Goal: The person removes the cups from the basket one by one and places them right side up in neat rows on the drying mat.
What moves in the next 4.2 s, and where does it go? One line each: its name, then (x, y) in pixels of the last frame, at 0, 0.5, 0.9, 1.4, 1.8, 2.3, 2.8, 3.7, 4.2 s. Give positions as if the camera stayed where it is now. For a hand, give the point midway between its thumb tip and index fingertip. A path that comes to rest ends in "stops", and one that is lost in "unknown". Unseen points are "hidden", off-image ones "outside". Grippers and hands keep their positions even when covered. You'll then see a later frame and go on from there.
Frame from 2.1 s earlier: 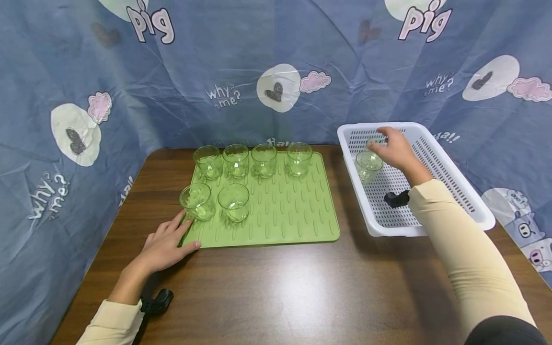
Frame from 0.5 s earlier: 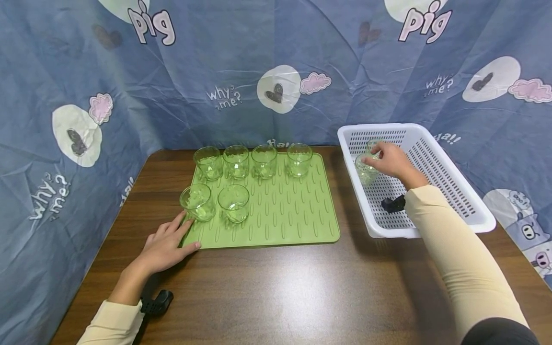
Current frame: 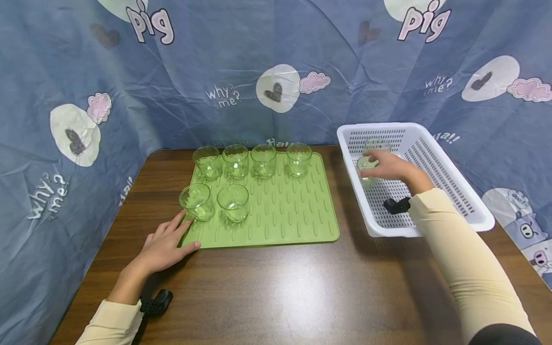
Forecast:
clear green cup: (367, 171) (370, 173) (371, 173) (371, 173) (372, 171) (370, 163) (375, 139) (329, 158) (308, 163)
right hand: (352, 165) (354, 169) (354, 168) (358, 169) (357, 169) (357, 159) (363, 133) (313, 154) (294, 160)

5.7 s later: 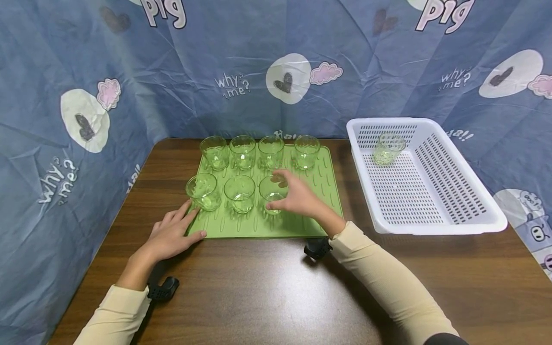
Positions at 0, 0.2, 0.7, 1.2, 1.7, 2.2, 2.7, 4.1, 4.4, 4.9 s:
right hand: (261, 188) (260, 191) (261, 193) (261, 190) (271, 180) (300, 173) (343, 144) (379, 135) (378, 136) (373, 141)

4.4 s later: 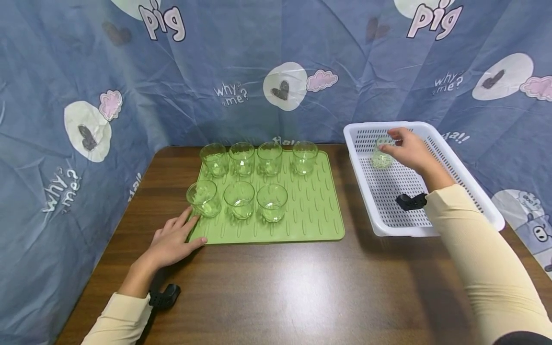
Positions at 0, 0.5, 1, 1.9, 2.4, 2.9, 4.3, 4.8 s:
clear green cup: (386, 152) (386, 152) (386, 152) (385, 153) (385, 153) (384, 150) (371, 132) (345, 153)
right hand: (374, 140) (369, 145) (378, 142) (379, 147) (377, 147) (377, 143) (364, 127) (334, 148)

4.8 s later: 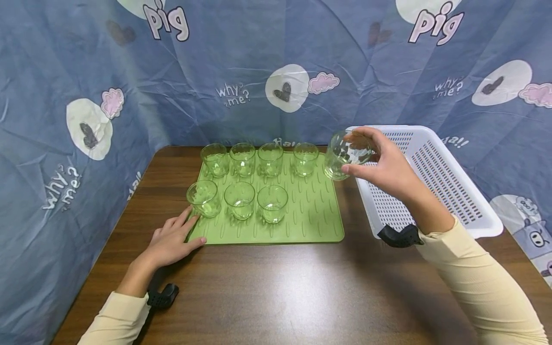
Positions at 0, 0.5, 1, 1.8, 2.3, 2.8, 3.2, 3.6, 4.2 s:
clear green cup: (348, 156) (317, 180) (306, 200) (309, 206) (308, 206) (311, 206) stops
right hand: (336, 150) (307, 176) (295, 194) (299, 201) stops

